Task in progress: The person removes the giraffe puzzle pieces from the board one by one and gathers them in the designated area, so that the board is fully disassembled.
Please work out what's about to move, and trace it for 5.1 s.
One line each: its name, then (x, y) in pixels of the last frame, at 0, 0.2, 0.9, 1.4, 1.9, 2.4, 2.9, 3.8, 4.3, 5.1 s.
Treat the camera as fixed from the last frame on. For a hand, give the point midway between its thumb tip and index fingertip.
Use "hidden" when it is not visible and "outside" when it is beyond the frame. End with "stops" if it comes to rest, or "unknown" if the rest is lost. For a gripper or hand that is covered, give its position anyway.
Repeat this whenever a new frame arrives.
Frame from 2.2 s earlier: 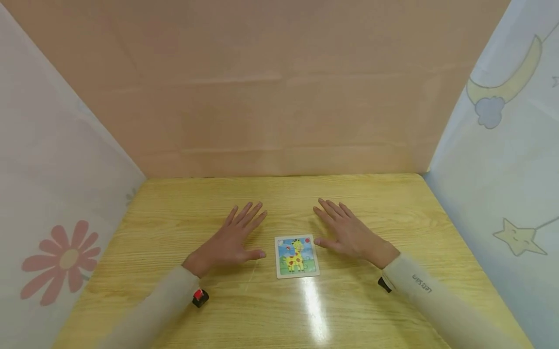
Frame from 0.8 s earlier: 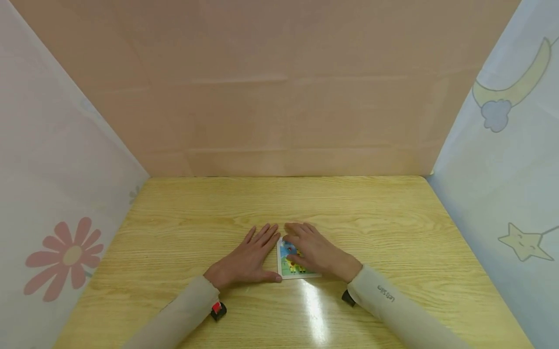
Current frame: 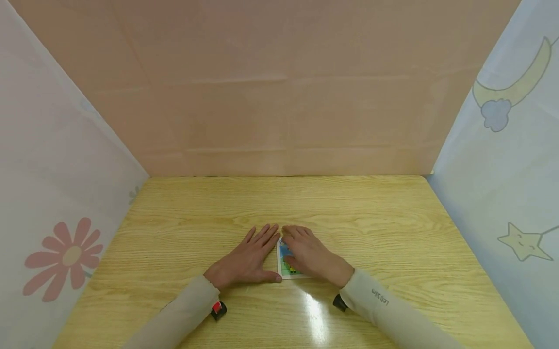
blue sky puzzle piece with white cloud: (285, 246) (285, 246) (285, 246) (285, 246) (285, 246) (285, 246) (285, 245) (290, 244) (322, 227) (327, 225)
right hand: (287, 254) (286, 254) (286, 254) (287, 256) (287, 254) (285, 254) (286, 252) (292, 240) (325, 226) (330, 223)

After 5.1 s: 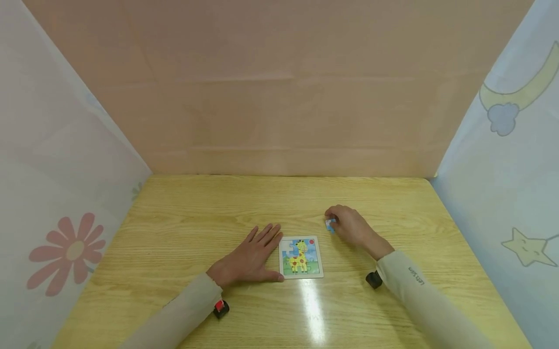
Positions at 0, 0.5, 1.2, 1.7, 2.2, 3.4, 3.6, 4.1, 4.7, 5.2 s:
giraffe head puzzle piece: (300, 244) (300, 244) (300, 244) (300, 244) (300, 244) (299, 243) (299, 245) (299, 243) (327, 227) (344, 226)
right hand: (333, 223) (332, 220) (307, 248) (301, 251) (301, 251) (301, 249) (301, 252) (304, 247) (334, 230) (352, 226)

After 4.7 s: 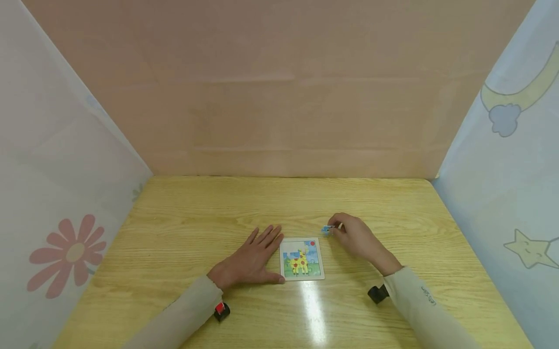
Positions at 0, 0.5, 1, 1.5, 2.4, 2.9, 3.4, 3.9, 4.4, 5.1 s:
giraffe head puzzle piece: (328, 229) (345, 227) stops
blue puzzle piece with red sun: (312, 245) (312, 245) (312, 245) (312, 245) (312, 245) (312, 245) (311, 244) (310, 243) (322, 237) (358, 224)
right hand: (335, 231) (354, 227) (352, 227) (345, 228) (314, 251) (312, 252) (312, 250) (312, 246) (324, 240) (361, 224)

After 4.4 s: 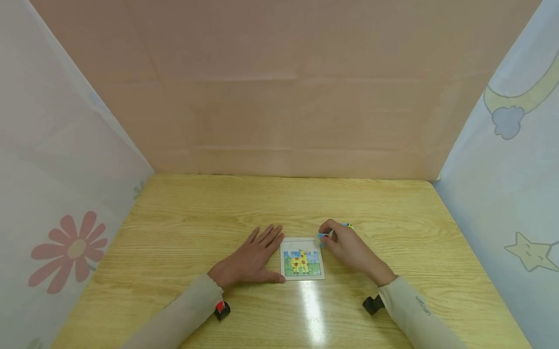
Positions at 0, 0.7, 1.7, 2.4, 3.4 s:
blue puzzle piece with red sun: (323, 238) (359, 225) (361, 229) hidden (362, 229)
right hand: (325, 240) (362, 224) (365, 227) (332, 229) (295, 265)

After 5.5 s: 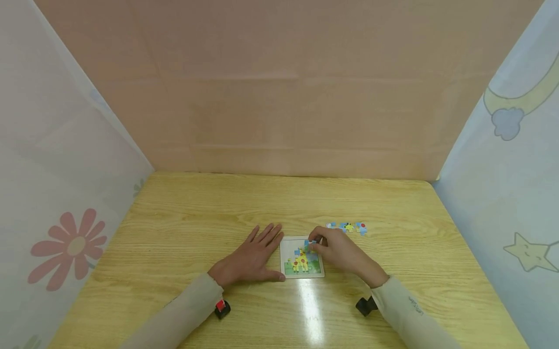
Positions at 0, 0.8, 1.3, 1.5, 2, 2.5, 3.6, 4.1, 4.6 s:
blue and green edge puzzle piece with giraffe tail: (310, 246) (334, 241) (334, 242) (334, 243) hidden hidden (336, 243) stops
right hand: (314, 250) (340, 244) (340, 244) (340, 245) (328, 245) (306, 255) (301, 259) (300, 260) (302, 255)

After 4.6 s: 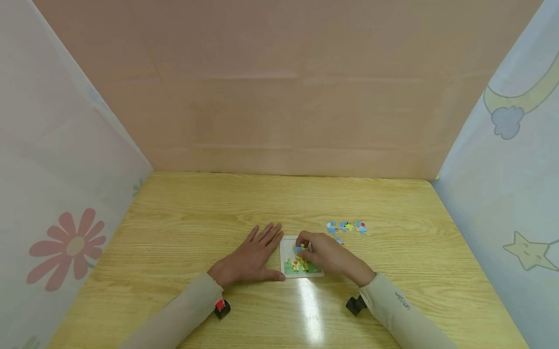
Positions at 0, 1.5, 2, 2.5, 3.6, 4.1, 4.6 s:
yellow giraffe body puzzle piece: (302, 250) (353, 242) (353, 244) (351, 244) hidden (351, 241) (351, 241)
right hand: (303, 254) (359, 237) (358, 239) (355, 240) (338, 244) (319, 258) (318, 261)

